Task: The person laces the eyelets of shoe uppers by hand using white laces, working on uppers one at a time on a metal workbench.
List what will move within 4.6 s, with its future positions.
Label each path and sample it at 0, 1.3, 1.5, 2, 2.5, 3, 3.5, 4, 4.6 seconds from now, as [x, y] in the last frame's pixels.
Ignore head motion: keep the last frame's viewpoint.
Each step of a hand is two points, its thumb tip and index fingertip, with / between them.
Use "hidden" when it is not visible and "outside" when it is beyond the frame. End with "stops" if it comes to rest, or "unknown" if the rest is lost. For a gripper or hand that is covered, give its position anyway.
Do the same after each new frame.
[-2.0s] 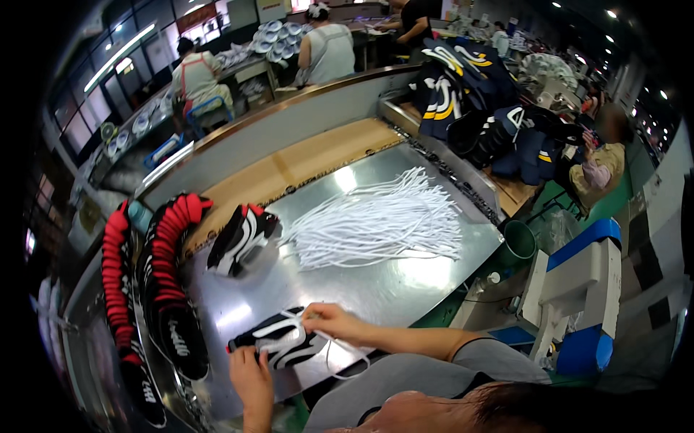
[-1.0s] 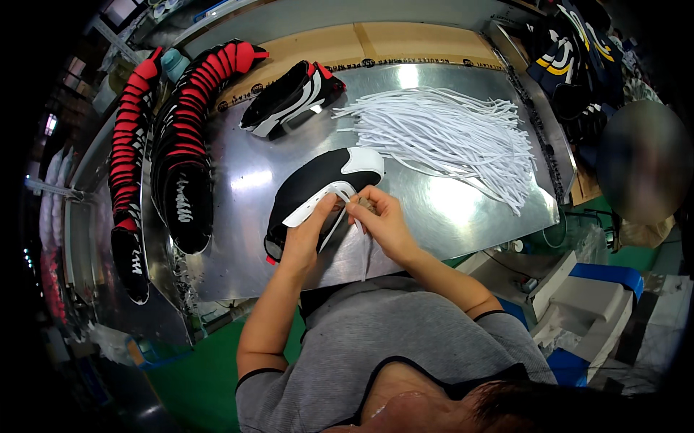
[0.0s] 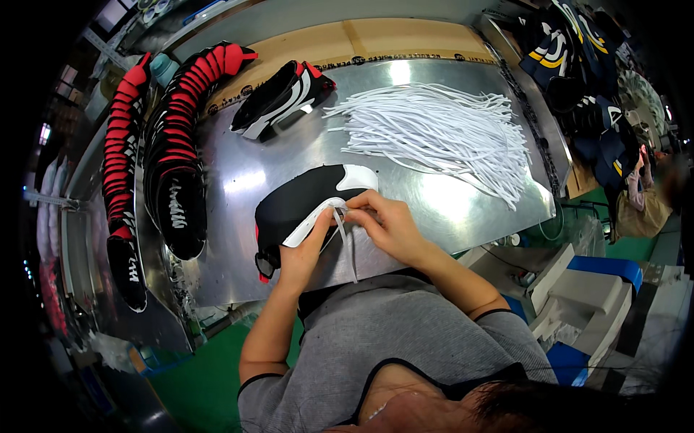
black and white shoe upper: [309, 208] [303, 207] [309, 209] [300, 203] [316, 182] [311, 186] [320, 201] [325, 207] [330, 213]
white shoelace: [344, 229] [334, 245] [334, 245] [334, 245] [353, 222] [361, 224] [350, 210] [347, 209] [340, 202]
small lacing awl: hidden hidden hidden hidden [364, 204] [416, 261] [357, 192] [379, 223] [385, 210]
left hand: [328, 214]/[330, 206] [301, 220]/[309, 214] [319, 223]/[319, 213] [306, 202]/[307, 191] [331, 216]/[328, 203] [315, 212]/[310, 195] [342, 213]/[337, 206] [341, 207]/[332, 211] [337, 225]/[337, 216]
right hand: [351, 216]/[350, 207] [366, 185]/[374, 168] [342, 201]/[345, 183] [337, 199]/[345, 179] [345, 209]/[352, 215] [399, 274]/[410, 269] [344, 197]/[342, 188] [364, 221]/[367, 218] [356, 227]/[358, 217]

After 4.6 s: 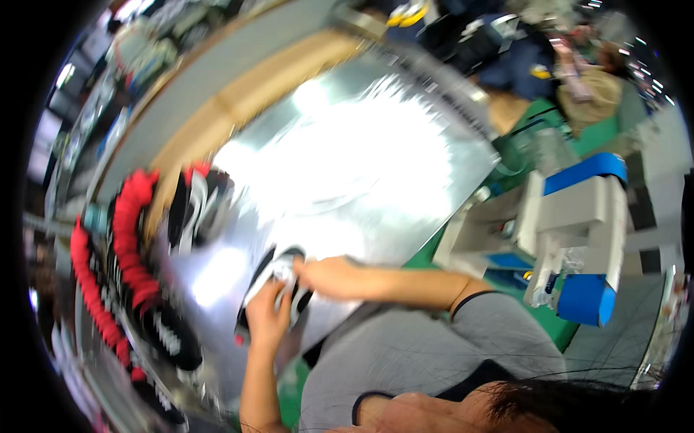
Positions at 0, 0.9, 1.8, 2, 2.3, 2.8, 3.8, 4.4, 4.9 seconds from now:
black and white shoe upper: [276, 287] [274, 283] [281, 279] [281, 272] [296, 265] [286, 256] [288, 266] [289, 267] [295, 263]
white shoelace: [285, 268] [322, 291] [312, 292] [262, 283] [246, 293] [291, 258] [312, 275] [316, 267] [325, 265]
small lacing awl: [319, 260] [316, 240] [323, 238] [332, 223] [342, 221] [329, 221] [309, 252] hidden hidden
left hand: [288, 293]/[283, 286] [304, 290]/[305, 285] [269, 290]/[266, 291] [204, 311]/[201, 308] [167, 317]/[166, 316] [268, 258]/[264, 257] [296, 261]/[296, 259] [298, 262]/[298, 260] [304, 264]/[310, 267]
right hand: [305, 285]/[303, 275] [301, 264]/[302, 238] [306, 258]/[308, 237] [316, 242]/[314, 224] [327, 236]/[324, 219] [319, 231]/[314, 216] [302, 263]/[301, 237] [318, 253]/[322, 250] [319, 248]/[321, 243]

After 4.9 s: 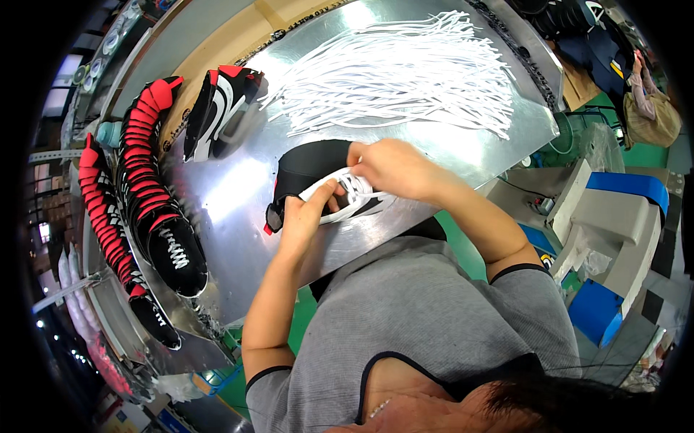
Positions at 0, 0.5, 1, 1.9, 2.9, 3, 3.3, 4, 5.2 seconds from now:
black and white shoe upper: [323, 182] [323, 181] [323, 185] [327, 183] [322, 188] [322, 188] [321, 188] [324, 205] [334, 187]
white shoelace: [356, 189] [355, 192] [344, 184] [349, 187] [342, 199] [342, 199] [346, 204] [350, 207] [354, 194]
small lacing awl: hidden hidden hidden hidden hidden hidden [354, 186] [343, 174] [382, 176]
left hand: [333, 184]/[339, 189] [340, 197]/[337, 199] [337, 216]/[331, 214] [342, 208]/[331, 200] [343, 214]/[337, 213] [344, 214]/[338, 213] [346, 217]/[339, 216] [335, 194]/[313, 182] [325, 194]/[314, 177]
right hand: [354, 169]/[358, 165] [341, 149]/[341, 138] [342, 137]/[343, 129] [355, 204]/[360, 189] [351, 195]/[350, 188] [350, 195]/[349, 189] [343, 196]/[337, 187] [332, 185]/[329, 178] [367, 191]/[377, 174]

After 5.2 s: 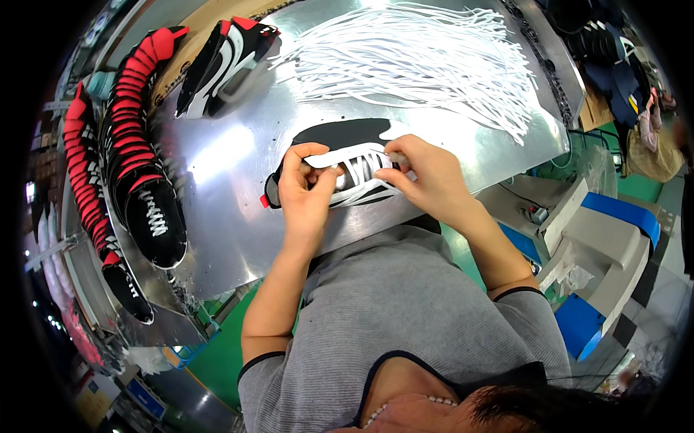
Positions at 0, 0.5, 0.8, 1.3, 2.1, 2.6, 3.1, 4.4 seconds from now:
black and white shoe upper: [342, 162] [337, 152] [344, 145] [339, 144] [334, 149] [333, 147] [336, 145] [332, 164]
white shoelace: [363, 173] [366, 156] [365, 152] [371, 155] [360, 142] [367, 133] [367, 143] [361, 186]
small lacing awl: [397, 159] [400, 165] [400, 233] [394, 176] [382, 137] [399, 142] hidden hidden
left hand: [331, 169]/[321, 148] [362, 184]/[348, 162] [354, 172]/[346, 156] [360, 184]/[360, 167] [356, 174]/[345, 158] [358, 169]/[346, 158] [358, 170]/[345, 158] [356, 190]/[356, 183]
right hand: [378, 172]/[391, 156] [392, 177]/[394, 166] [396, 237]/[391, 228] [374, 187]/[373, 187] [374, 144]/[373, 133] [382, 143]/[385, 127] [386, 173]/[390, 172] [367, 178]/[368, 168]

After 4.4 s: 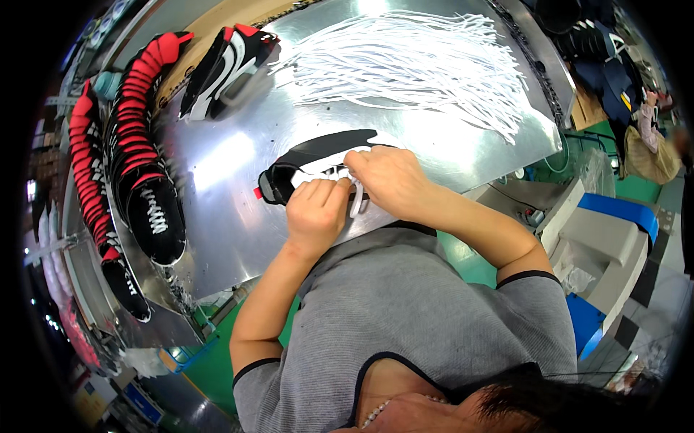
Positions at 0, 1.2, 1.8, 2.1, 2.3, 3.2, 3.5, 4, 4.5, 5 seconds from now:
black and white shoe upper: [325, 165] [331, 178] [329, 178] [330, 176] [330, 178] [332, 165] stops
white shoelace: [354, 186] [358, 182] [358, 186] [359, 183] [357, 189] [360, 171] [358, 165] [358, 165] [358, 162] [355, 169]
small lacing awl: hidden [371, 154] [371, 154] [381, 169] [380, 165] [377, 151] [376, 146] stops
left hand: [349, 189]/[348, 183] [347, 180]/[318, 151] [350, 175]/[327, 156] [346, 179]/[324, 157] [344, 181]/[328, 157] [337, 170]/[326, 147] [338, 169]/[320, 142] [336, 164]/[316, 139] [340, 164]/[322, 137] [341, 170]/[328, 142]
right hand: [359, 179]/[360, 169] [354, 163]/[351, 158] [359, 161]/[361, 153] [368, 172]/[372, 169] [365, 177]/[369, 172] [377, 166]/[384, 162] [367, 149]/[372, 143] [366, 147]/[371, 143] [368, 144]/[373, 140] [360, 151]/[369, 140]

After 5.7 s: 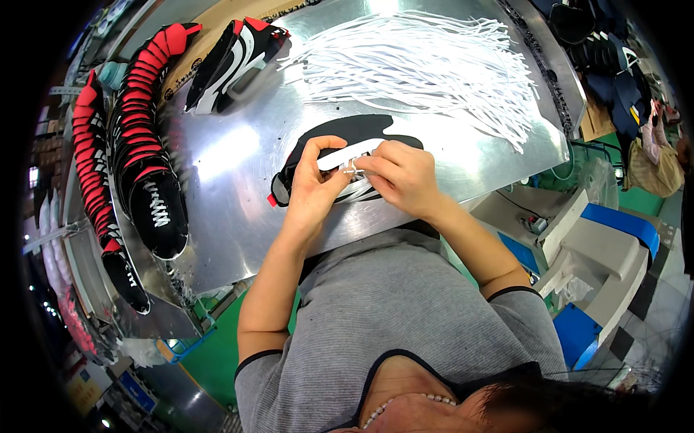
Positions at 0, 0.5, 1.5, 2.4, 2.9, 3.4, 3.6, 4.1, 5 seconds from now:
black and white shoe upper: [343, 157] [342, 154] [349, 162] [352, 155] [352, 152] [353, 151] [354, 152] [358, 156] [352, 188]
white shoelace: [356, 175] [355, 175] [369, 169] [373, 157] [373, 154] [376, 153] [376, 153] [378, 157] [371, 181]
small lacing awl: [369, 166] [368, 162] [397, 187] [398, 169] [396, 171] [405, 184] [406, 184] [396, 180] [396, 149]
left hand: [349, 170]/[344, 145] [350, 163]/[345, 141] [347, 194]/[345, 179] [364, 188]/[354, 169] [367, 180]/[359, 166] [368, 179]/[359, 167] [368, 179]/[360, 168] [372, 188]/[374, 171] [367, 214]/[357, 197]
right hand: [371, 170]/[361, 163] [368, 164]/[360, 156] [376, 193]/[375, 186] [373, 170]/[379, 172] [375, 173]/[380, 164] [390, 185]/[396, 178] [388, 185]/[394, 179] [384, 181]/[388, 176] [392, 153]/[393, 146]

